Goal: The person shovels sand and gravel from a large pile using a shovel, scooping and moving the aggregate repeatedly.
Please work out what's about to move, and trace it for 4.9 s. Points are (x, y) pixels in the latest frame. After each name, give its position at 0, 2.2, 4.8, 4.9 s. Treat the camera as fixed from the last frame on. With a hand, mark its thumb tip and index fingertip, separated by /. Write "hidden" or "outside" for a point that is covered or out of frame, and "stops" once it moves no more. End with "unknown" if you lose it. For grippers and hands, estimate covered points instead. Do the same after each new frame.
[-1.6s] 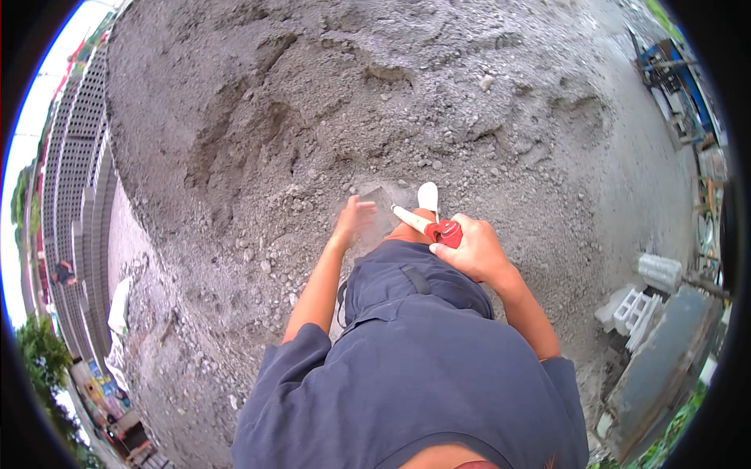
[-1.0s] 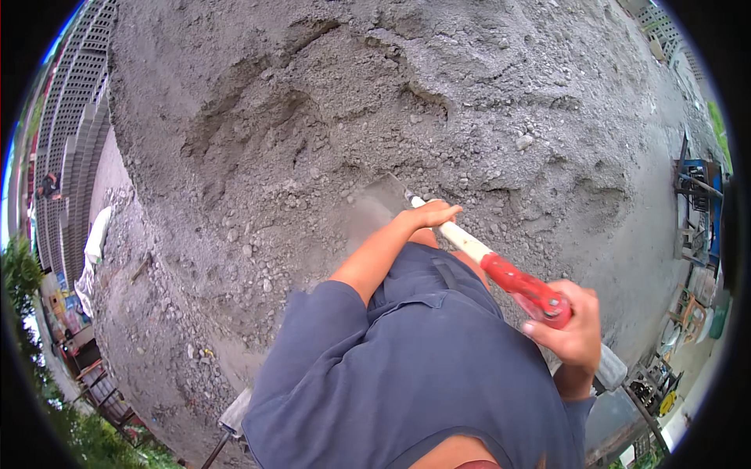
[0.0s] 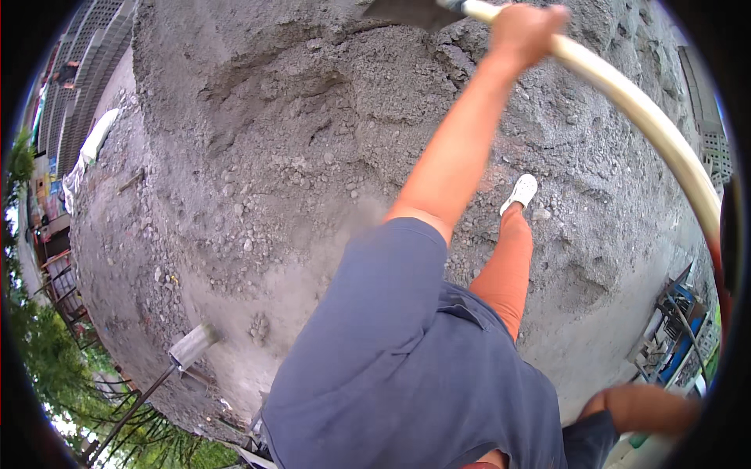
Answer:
shovel with wooden shaft and red D-handle: (610, 80) (481, 26) (593, 111) (588, 122)
left hand: (561, 25)/(555, 41) outside/(449, 0) (644, 153)/(624, 152) (632, 159)/(610, 155)
right hand: (704, 245)/(698, 236) (653, 175)/(662, 173) (657, 315)/(662, 315) (638, 320)/(642, 321)

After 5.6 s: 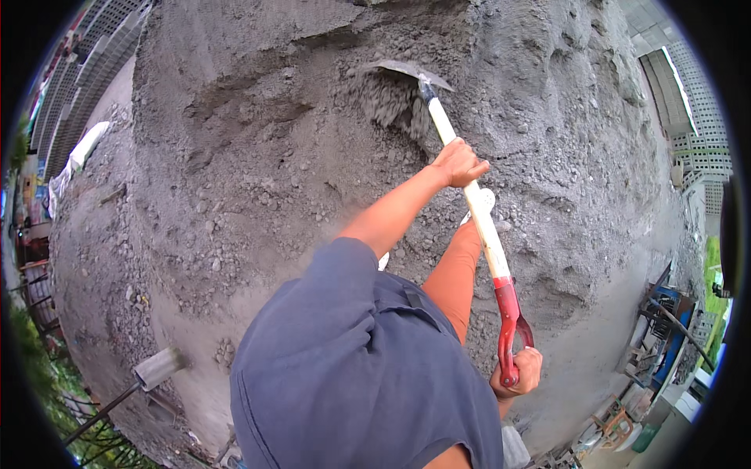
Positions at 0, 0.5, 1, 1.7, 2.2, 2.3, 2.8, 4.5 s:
shovel with wooden shaft and red D-handle: (476, 202) (620, 207) outside (470, 145) (436, 203) (430, 206) (416, 221) outside
left hand: (485, 168)/(465, 173) (637, 184)/(589, 162) outside (484, 102)/(468, 113) (448, 160)/(440, 175) (445, 160)/(437, 178) (424, 188)/(421, 197) outside

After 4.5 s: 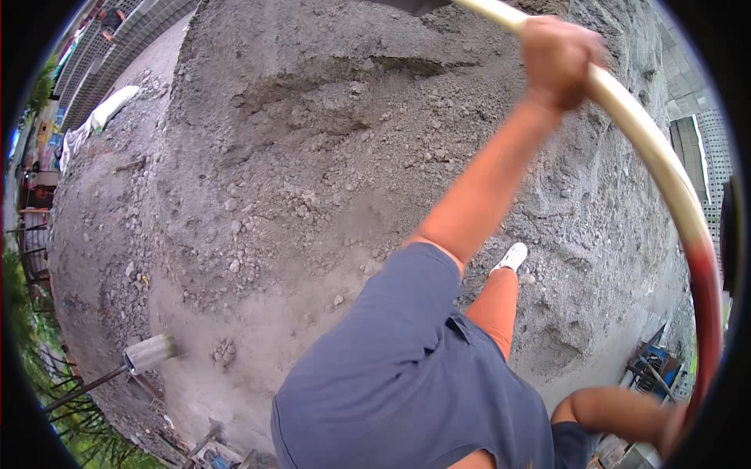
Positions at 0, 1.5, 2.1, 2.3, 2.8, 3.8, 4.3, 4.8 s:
shovel with wooden shaft and red D-handle: (622, 106) (604, 333) hidden (610, 200) (582, 210) (678, 325) (638, 109) (560, 150)
left hand: (605, 62)/(608, 91) (619, 297)/(598, 289) unknown

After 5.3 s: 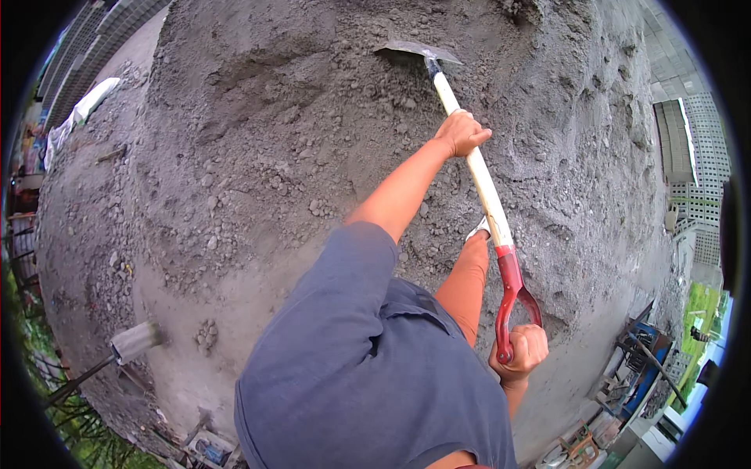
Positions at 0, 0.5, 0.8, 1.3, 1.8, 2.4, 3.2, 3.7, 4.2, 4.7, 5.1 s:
shovel with wooden shaft and red D-handle: (481, 178) (463, 220) (473, 223) (447, 284) (368, 302) (352, 320) (338, 319) (339, 367) (391, 316) (393, 291) (387, 268)
left hand: (488, 134)/(473, 140) (369, 196)/(376, 194) (309, 214)/(320, 223) (439, 222)/(457, 247) (369, 278)/(376, 284) (344, 301)/(358, 312) (256, 287)/(272, 292) (319, 426)/(335, 410) (372, 384)/(385, 371) (330, 336)/(336, 329) (348, 272)/(349, 266)
right hand: (510, 334)/(513, 338) (489, 374)/(494, 376) (495, 363)/(500, 367) (424, 414)/(432, 417) (361, 392)/(358, 394) (343, 389)/(342, 387) (326, 376)/(327, 376) (341, 388)/(334, 384) (397, 349)/(394, 349) (393, 353)/(392, 353) (382, 357)/(382, 358)

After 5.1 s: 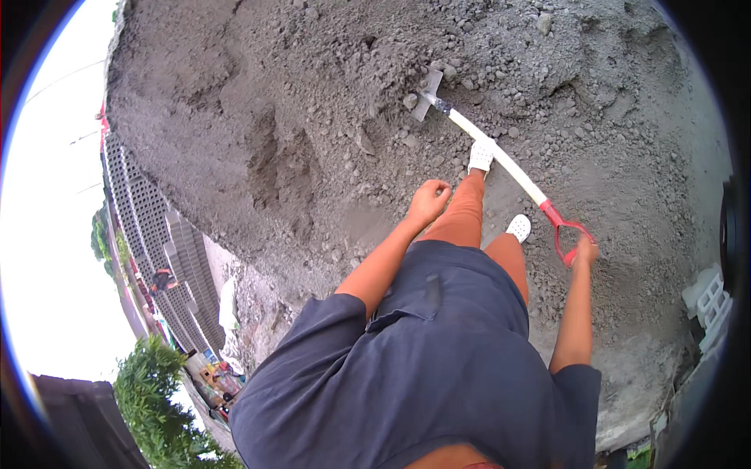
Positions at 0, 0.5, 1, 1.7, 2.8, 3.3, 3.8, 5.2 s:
shovel with wooden shaft and red D-handle: (499, 155) (467, 164) (481, 217) (509, 292) (442, 203) (433, 196) (389, 210) (425, 150)
left hand: (448, 193)/(447, 188) (415, 114)/(439, 124) (451, 143)/(452, 153) (533, 280)/(520, 281) (423, 142)/(431, 153) (432, 180)/(458, 190) (421, 185)/(429, 203) (388, 142)/(409, 152)
right hand: (580, 234)/(581, 235) (551, 270)/(559, 273) (534, 340)/(536, 343) (434, 388)/(434, 385) (528, 342)/(536, 343) (505, 275)/(511, 273) (447, 282)/(445, 285) (528, 225)/(535, 221)

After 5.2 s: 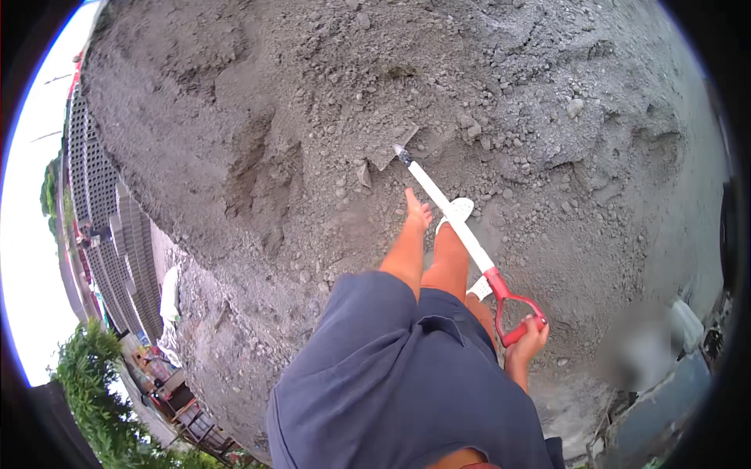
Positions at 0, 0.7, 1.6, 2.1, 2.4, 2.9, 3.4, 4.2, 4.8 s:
shovel with wooden shaft and red D-handle: (455, 220) (460, 284) (511, 375) (510, 287) (468, 253) (442, 293) (410, 347) (416, 355) (421, 357)
left hand: (408, 189)/(422, 202) (453, 240)/(454, 253) (512, 388)/(506, 387) (514, 238)/(514, 248) (470, 204)/(480, 216) (149, 317)/(141, 272) unknown
right hand: (531, 315)/(536, 312) (497, 382)/(499, 383) (410, 438)/(414, 435) (522, 429)/(520, 431) (563, 392)/(564, 391) (580, 341)/(601, 344) (562, 383)/(555, 379) (555, 384)/(525, 378) (555, 374)/(523, 375)

